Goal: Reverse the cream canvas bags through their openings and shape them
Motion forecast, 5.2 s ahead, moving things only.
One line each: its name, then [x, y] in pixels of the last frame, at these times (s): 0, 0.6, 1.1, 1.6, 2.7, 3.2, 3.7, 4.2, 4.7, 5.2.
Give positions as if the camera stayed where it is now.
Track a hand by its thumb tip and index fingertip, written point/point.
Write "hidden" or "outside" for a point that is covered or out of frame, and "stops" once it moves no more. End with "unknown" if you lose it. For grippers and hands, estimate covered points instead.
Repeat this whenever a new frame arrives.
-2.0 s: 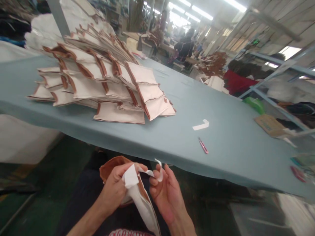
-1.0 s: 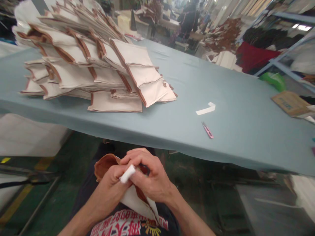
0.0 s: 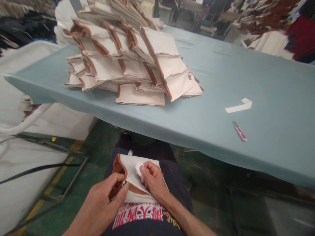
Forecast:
cream canvas bag with brown lining: [134, 178] [135, 179] [141, 176] [139, 177] [137, 174] [137, 170] [135, 171] [135, 170] [136, 172] [143, 179]
white fabric strip: [139, 169] [142, 171] [156, 183] [153, 175] [151, 171] [150, 171] [147, 172] [147, 173] [145, 179] [151, 184]
left hand: [128, 182]/[127, 187] [132, 170]/[129, 184] [145, 164]/[138, 181] [144, 166]/[141, 182] [140, 165]/[140, 179] [142, 175]/[142, 177] [139, 174]/[139, 176] [139, 175]/[139, 178] [136, 177]/[138, 182] [141, 175]/[144, 181]
right hand: [140, 164]/[142, 174] [142, 165]/[144, 172] [157, 177]/[161, 191] [148, 172]/[154, 181] [142, 167]/[150, 178] [141, 167]/[149, 179] [139, 168]/[147, 179] [136, 170]/[146, 177] [132, 178]/[147, 182] [144, 172]/[148, 176]

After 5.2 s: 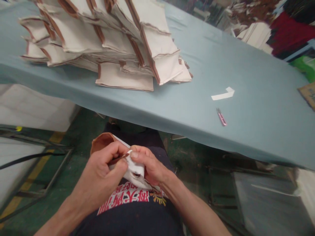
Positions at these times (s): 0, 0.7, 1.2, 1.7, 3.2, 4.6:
cream canvas bag with brown lining: [127, 164] [127, 172] [128, 174] [133, 171] [140, 174] [124, 154]
white fabric strip: [135, 168] [139, 175] [139, 180] [142, 180] [150, 187] [136, 154]
left hand: [124, 160]/[128, 165] [127, 156]/[131, 166] [126, 163]/[131, 169] [129, 159]/[131, 167] [138, 155]/[124, 178] [129, 142]/[120, 160]
right hand: [126, 156]/[132, 161] [148, 143]/[149, 137] [136, 162]/[144, 157] [137, 163]/[146, 162] [146, 164]/[146, 175] [135, 158]/[145, 164]

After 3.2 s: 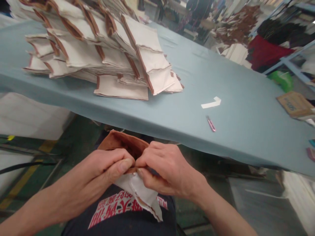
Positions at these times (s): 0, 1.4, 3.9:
cream canvas bag with brown lining: [134, 177] [120, 159] [111, 163]
white fabric strip: [143, 189] [131, 160] [125, 208]
left hand: [132, 160]/[119, 182] [124, 148]/[115, 165] [110, 180]/[97, 198]
right hand: [139, 167]/[139, 178] [130, 163]/[139, 169] [100, 174]/[120, 183]

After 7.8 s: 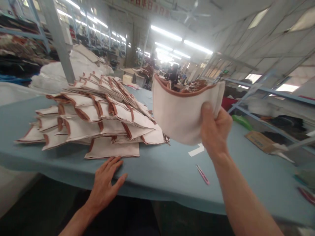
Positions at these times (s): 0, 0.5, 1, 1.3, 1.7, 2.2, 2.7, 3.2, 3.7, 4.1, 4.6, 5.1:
cream canvas bag with brown lining: [185, 111] outside outside outside outside outside outside outside outside outside outside outside
left hand: [124, 172]/[122, 163] [95, 213]/[106, 204] outside/[117, 232] outside outside outside outside outside outside outside outside outside
right hand: [206, 98]/[203, 118] [173, 211]/[172, 228] outside outside outside outside outside outside outside outside outside outside

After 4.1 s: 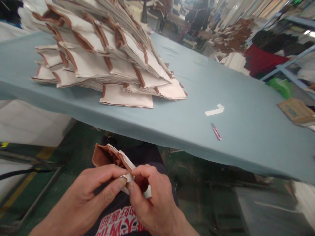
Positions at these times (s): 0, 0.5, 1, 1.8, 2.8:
cream canvas bag with brown lining: [121, 169] [119, 169] [121, 178] [126, 195] [141, 204]
left hand: [128, 179]/[132, 187] [124, 179]/[120, 196] [127, 172]/[123, 192] [124, 179]/[110, 203] [141, 186]/[134, 196]
right hand: [132, 180]/[130, 182] [127, 185]/[121, 183] [130, 183]/[130, 172] [92, 219]/[136, 182] [130, 182]/[151, 179]

